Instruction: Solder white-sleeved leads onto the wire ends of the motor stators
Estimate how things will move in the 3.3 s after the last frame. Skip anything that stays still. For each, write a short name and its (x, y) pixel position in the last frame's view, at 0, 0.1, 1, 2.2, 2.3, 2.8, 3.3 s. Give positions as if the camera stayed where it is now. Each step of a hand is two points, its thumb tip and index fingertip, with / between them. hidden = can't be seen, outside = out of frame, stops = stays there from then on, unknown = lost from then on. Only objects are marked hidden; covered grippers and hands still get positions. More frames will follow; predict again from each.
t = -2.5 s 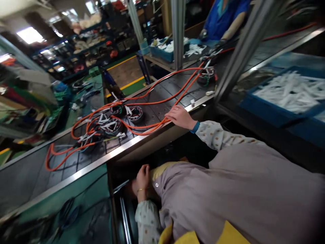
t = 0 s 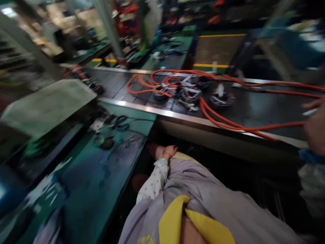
small white plastic connector: hidden (235, 102) (127, 135) (124, 136) stops
left hand: (181, 149)/(178, 148) (180, 149)/(178, 147) (58, 239)/(55, 239) (96, 202)/(94, 196) (96, 210)/(95, 201) (112, 183)/(114, 179) (132, 176)/(138, 166)

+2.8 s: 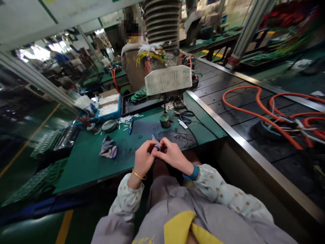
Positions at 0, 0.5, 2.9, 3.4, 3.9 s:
left hand: (156, 149)/(158, 148) (171, 160)/(180, 158) (178, 130)/(178, 133) unknown
right hand: (151, 154)/(160, 151) (164, 147)/(166, 154) (158, 174)/(164, 178) (160, 163)/(163, 157) (160, 160)/(163, 163)

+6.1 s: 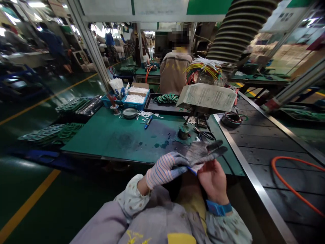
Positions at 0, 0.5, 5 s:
left hand: (189, 171)/(190, 169) (185, 159)/(182, 161) (195, 186)/(191, 189)
right hand: (211, 156)/(205, 153) (187, 174)/(179, 165) (195, 145)/(194, 143)

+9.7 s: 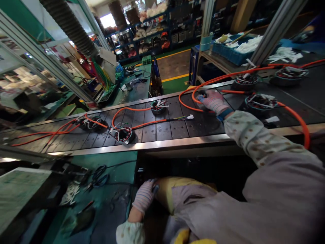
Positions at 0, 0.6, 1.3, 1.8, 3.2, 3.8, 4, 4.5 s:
motor stator with orange cable: (203, 98) (174, 130) (181, 128) (181, 128) (190, 123) (192, 121) (193, 120) (198, 118)
motor stator with orange cable: (159, 106) (159, 106) (163, 106) (164, 112) (173, 101) stops
left hand: (155, 186)/(157, 179) (176, 150)/(175, 148) (161, 132)/(162, 128) (160, 110)/(156, 113) (186, 128)/(188, 125) (189, 124)/(191, 125) (191, 125)/(190, 125) (194, 124)/(191, 124)
right hand: (197, 97)/(200, 94) (169, 133)/(165, 131) (166, 105)/(166, 103) (166, 113)/(163, 114) (194, 126)/(190, 126) (193, 125)/(190, 125) (193, 124)/(189, 123) (200, 121)/(198, 123)

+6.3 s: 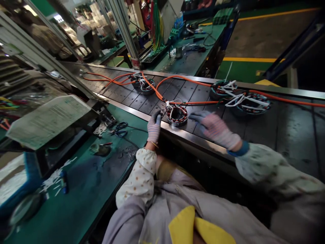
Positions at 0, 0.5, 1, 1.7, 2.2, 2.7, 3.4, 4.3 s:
motor stator with orange cable: (177, 115) (178, 114) (192, 110) (194, 110) (197, 111) (202, 113) (206, 115) (218, 116)
left hand: (160, 114)/(161, 111) (164, 113)/(166, 108) (187, 107)/(186, 103) (183, 108)/(186, 106) (186, 111)/(190, 108) (197, 110)/(194, 109) (199, 113)/(202, 105) (165, 112)/(167, 110)

